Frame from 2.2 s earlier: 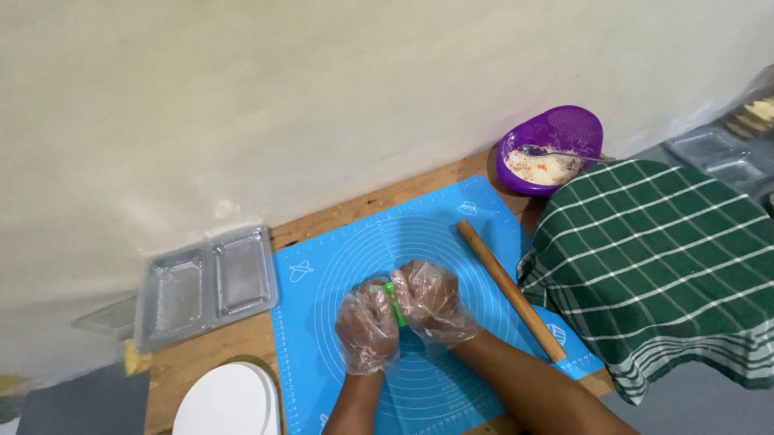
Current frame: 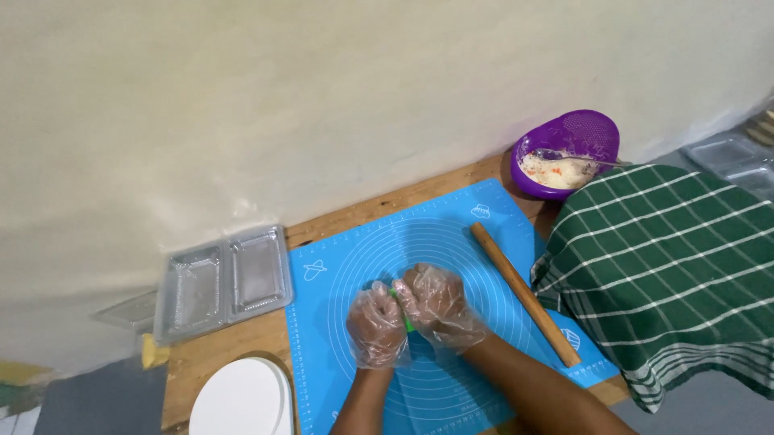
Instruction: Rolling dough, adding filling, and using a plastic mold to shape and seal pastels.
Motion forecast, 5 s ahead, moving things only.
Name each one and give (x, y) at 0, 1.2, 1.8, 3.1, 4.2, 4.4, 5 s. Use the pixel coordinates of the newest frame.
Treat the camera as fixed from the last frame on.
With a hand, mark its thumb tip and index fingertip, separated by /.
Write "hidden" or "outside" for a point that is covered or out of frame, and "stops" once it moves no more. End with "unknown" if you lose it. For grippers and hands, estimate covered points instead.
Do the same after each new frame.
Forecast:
green plastic pastel mold: (402, 309) (404, 310) (402, 301) (399, 281) (375, 276) (377, 276) (369, 271)
scrap of excess dough: hidden hidden hidden (400, 267) (408, 274) (411, 280) (401, 287)
left hand: (378, 289)/(385, 306) (377, 288)/(388, 305) (375, 292)/(385, 301) (409, 287)/(385, 256) (371, 276)/(360, 257) (370, 274)/(359, 257) (362, 274)/(359, 260)
right hand: (410, 285)/(407, 281) (411, 283)/(418, 275) (405, 293)/(414, 280) (414, 271)/(413, 254) (414, 274)/(407, 260) (405, 288)/(400, 270) (396, 286)/(399, 277)

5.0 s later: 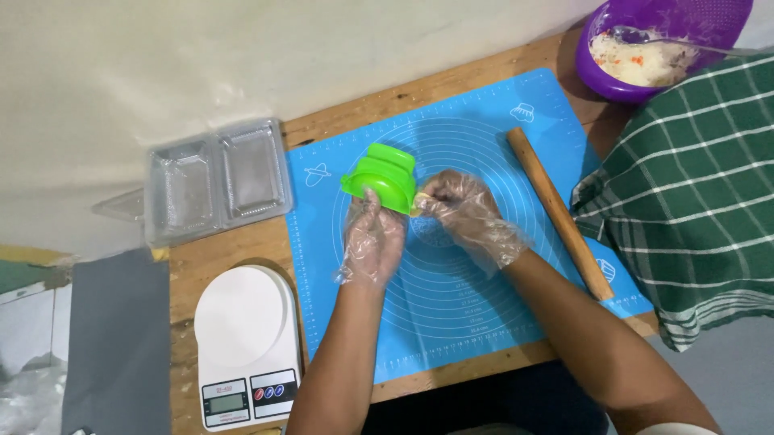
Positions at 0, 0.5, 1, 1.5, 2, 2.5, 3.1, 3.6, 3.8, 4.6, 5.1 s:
green plastic pastel mold: (381, 179) (384, 190) (417, 220) (443, 230) (434, 224) stops
green checkered cloth: (699, 187) (699, 187) (699, 187) (699, 187) (699, 187) (729, 196) outside outside outside outside outside
scrap of excess dough: (418, 203) (476, 163) (508, 159) (585, 215) hidden hidden hidden hidden hidden hidden hidden
left hand: (373, 185)/(370, 168) (382, 188)/(361, 176) (417, 200)/(401, 205) (467, 207)/(467, 200) (651, 234)/(621, 175) (612, 199)/(607, 181) (714, 198)/(707, 180) (700, 201)/(687, 184) (690, 202)/(687, 189) (675, 215)/(680, 200) (670, 209)/(676, 192)
right hand: (413, 202)/(417, 190) (452, 170)/(459, 151) (483, 163)/(489, 148) (556, 221)/(559, 194) (660, 280)/(635, 277) (631, 293)/(614, 266) (669, 251)/(654, 250) (671, 249)/(682, 246) (733, 239)/(742, 254) (640, 258)/(639, 250) (690, 274)/(696, 271)

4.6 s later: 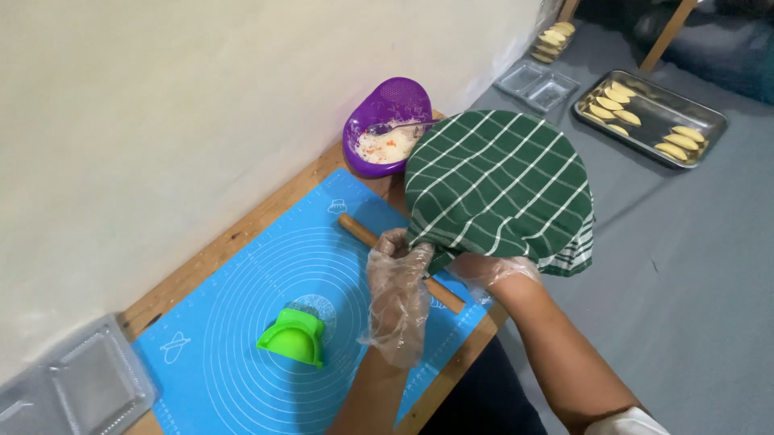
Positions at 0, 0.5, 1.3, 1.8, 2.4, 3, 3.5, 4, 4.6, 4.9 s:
green plastic pastel mold: (293, 337) (293, 337) (293, 337) (293, 337) (293, 337) (293, 337) (293, 337) (288, 335) (289, 328) (290, 320)
green checkered cloth: (499, 192) (498, 189) (489, 190) (488, 195) (490, 195) (487, 193) (460, 215) stops
left hand: (427, 246)/(423, 235) (422, 244)/(420, 231) (405, 246)/(405, 241) (384, 231)/(377, 235) (392, 226)/(393, 226) (392, 222)/(393, 199) (240, 303)/(227, 281) (324, 362)/(258, 313) (319, 342)/(253, 312) (313, 336)/(267, 310)
right hand: (478, 265)/(474, 259) (496, 265)/(497, 262) (520, 271)/(532, 252) (519, 284)/(514, 279) (518, 275)/(523, 274) (498, 295)/(489, 278) (351, 318)/(345, 287) (275, 324)/(299, 305) (262, 285)/(290, 296) (278, 279)/(297, 298)

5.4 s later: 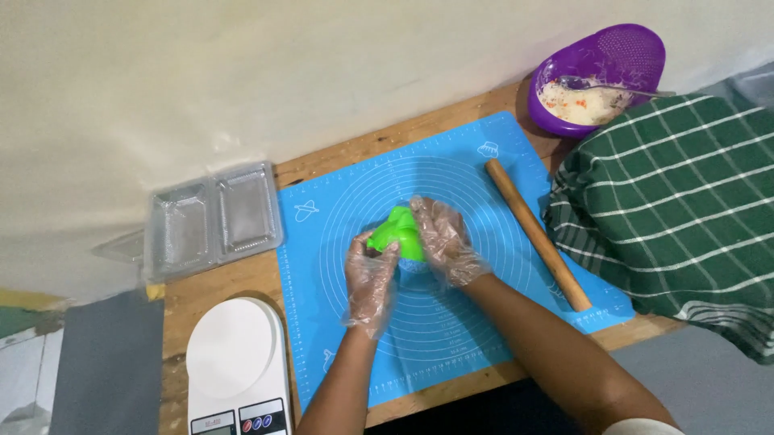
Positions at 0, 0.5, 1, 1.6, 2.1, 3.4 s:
green plastic pastel mold: (398, 234) (391, 244) (371, 227) (369, 226) (361, 228) (354, 235)
left hand: (405, 245)/(384, 229) (395, 236)/(382, 225) (396, 238)/(335, 204) (377, 237)/(345, 206) (326, 227)/(341, 210) (357, 231)/(340, 226)
right hand: (400, 196)/(415, 218) (396, 210)/(402, 218) (385, 229)/(388, 227) (382, 243)/(389, 243) (393, 235)/(397, 234) (369, 243)/(379, 245)

